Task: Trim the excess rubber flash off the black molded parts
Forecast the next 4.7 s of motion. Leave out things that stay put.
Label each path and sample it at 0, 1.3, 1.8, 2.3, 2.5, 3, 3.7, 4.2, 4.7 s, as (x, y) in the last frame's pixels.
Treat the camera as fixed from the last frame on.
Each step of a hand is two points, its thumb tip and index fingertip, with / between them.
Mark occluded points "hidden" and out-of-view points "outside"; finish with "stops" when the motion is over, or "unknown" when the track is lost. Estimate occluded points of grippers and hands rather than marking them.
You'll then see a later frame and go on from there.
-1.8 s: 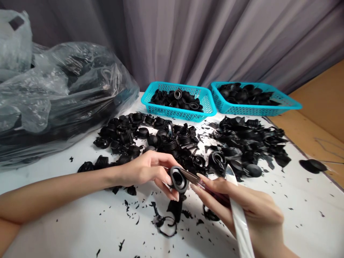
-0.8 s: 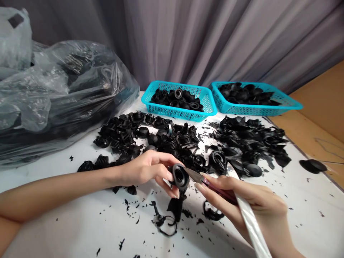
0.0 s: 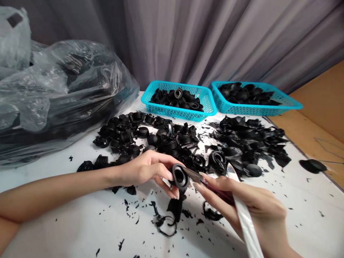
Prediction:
left hand: (172, 178)/(191, 173) (173, 174)/(190, 175) (172, 176)/(192, 175) (172, 176)/(195, 178) (173, 178)/(196, 180) (171, 176)/(191, 177) (172, 176)/(193, 180) (172, 176)/(193, 181) (171, 177)/(195, 184)

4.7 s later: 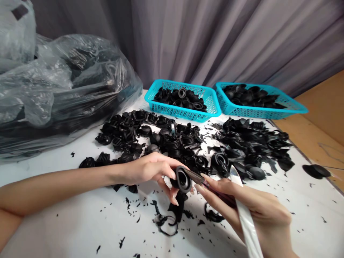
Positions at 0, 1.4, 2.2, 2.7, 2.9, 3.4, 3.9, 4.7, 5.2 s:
black ribbed rubber boot: (183, 180) (172, 174) (172, 174) (172, 174) (171, 175) (172, 175) stops
long white-wrapped blade tool: (245, 216) (262, 227) (255, 222) (252, 220) (252, 219) (253, 221) (251, 220) (249, 222) (254, 221)
left hand: (175, 177)/(199, 184) (180, 173)/(184, 175) (182, 177)/(181, 178) stops
right hand: (204, 188)/(207, 193) (206, 196)/(208, 200) (200, 198)/(200, 197) (202, 196)/(200, 196) (201, 196)/(201, 199) (202, 195)/(202, 201) (200, 195)/(200, 196) (203, 197)/(199, 190) (205, 197)/(204, 194)

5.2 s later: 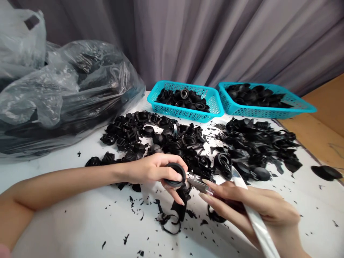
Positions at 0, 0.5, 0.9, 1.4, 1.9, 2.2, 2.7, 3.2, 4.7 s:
pink-handled thread snips: (212, 191) (210, 191) (209, 191) (208, 190) (211, 192) (217, 190) (210, 190) (226, 177) (197, 188)
long white-wrapped blade tool: (255, 219) (254, 220) (255, 221) (254, 218) (256, 221) (268, 220) (258, 220) hidden (228, 223)
left hand: (185, 177)/(183, 178) (183, 177)/(183, 178) (185, 179)/(185, 178) (184, 179)/(183, 177) (188, 181)/(184, 178) (187, 177)/(183, 177) (187, 180)/(183, 176) (180, 177)/(185, 178) (177, 175)/(194, 173)
right hand: (207, 196)/(206, 192) (203, 194)/(205, 197) (202, 195)/(205, 197) (201, 196)/(206, 200) (205, 195)/(207, 201) (209, 194)/(212, 199) (203, 194)/(206, 198) (216, 180)/(216, 179) (194, 189)/(191, 181)

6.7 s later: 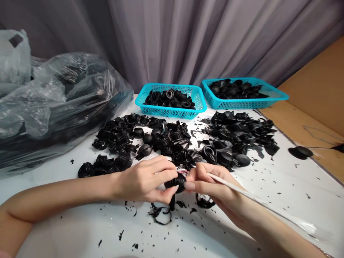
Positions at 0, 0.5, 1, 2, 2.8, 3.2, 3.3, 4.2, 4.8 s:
black ribbed rubber boot: (175, 183) (164, 182) (163, 180) stops
long white-wrapped blade tool: (261, 202) (253, 175) (241, 186) (236, 183) (237, 197) (212, 215) (209, 216) (248, 184) (245, 198)
left hand: (174, 185)/(182, 184) (166, 183)/(170, 186) (166, 183)/(169, 183) (166, 183)/(169, 184) (167, 182)/(170, 184) (167, 181)/(170, 182) (167, 185)/(170, 187) (164, 181)/(166, 181) (165, 182)/(168, 182)
right hand: (185, 183)/(213, 185) (204, 152)/(185, 161) (187, 178)/(196, 190) (182, 178)/(201, 195) (181, 182)/(179, 185) (181, 186)/(173, 190) (184, 179)/(177, 183) (187, 170)/(198, 186) (184, 186)/(197, 201)

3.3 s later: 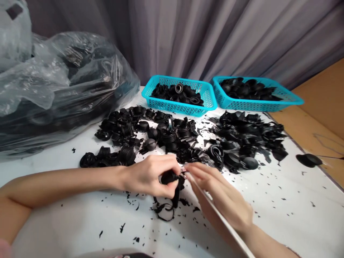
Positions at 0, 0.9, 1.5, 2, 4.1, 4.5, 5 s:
long white-wrapped blade tool: (220, 216) (270, 187) (264, 202) (259, 213) (257, 158) (333, 179) (317, 192)
black ribbed rubber boot with flash: hidden hidden hidden hidden hidden (209, 135) (167, 163)
left hand: (174, 181)/(178, 184) (171, 177)/(175, 177) (173, 178)/(176, 179) (173, 180)/(175, 181) unknown
right hand: (193, 176)/(185, 180) (199, 168)/(208, 185) (194, 184)/(207, 201) (191, 179)/(186, 182) (211, 136)/(216, 120) (294, 140)/(301, 143) (218, 154)/(211, 157)

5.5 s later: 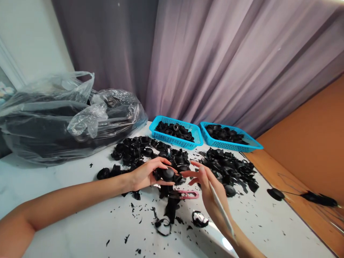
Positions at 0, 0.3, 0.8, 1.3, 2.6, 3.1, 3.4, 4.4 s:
long white-wrapped blade tool: (220, 206) (191, 206) (190, 205) (186, 205) (221, 188) (196, 195) (186, 197) (219, 200)
black ribbed rubber boot with flash: (166, 174) (170, 181) (166, 178) (162, 185) (159, 181) (165, 181) (165, 179) (162, 172)
curled black rubber flash scrap: hidden hidden hidden hidden hidden hidden (170, 181) (198, 176)
left hand: (169, 168)/(170, 164) (173, 175)/(177, 170) (170, 192)/(173, 177) (165, 214)/(150, 183) (164, 186)/(159, 196) (167, 187)/(159, 191) (166, 185)/(156, 188) (162, 169)/(153, 175)
right hand: (197, 168)/(187, 163) (176, 183)/(174, 182) (172, 180)/(175, 188) (164, 186)/(170, 195) (191, 176)/(196, 189) (179, 178)/(177, 182) (169, 180)/(175, 190) (203, 189)/(199, 191)

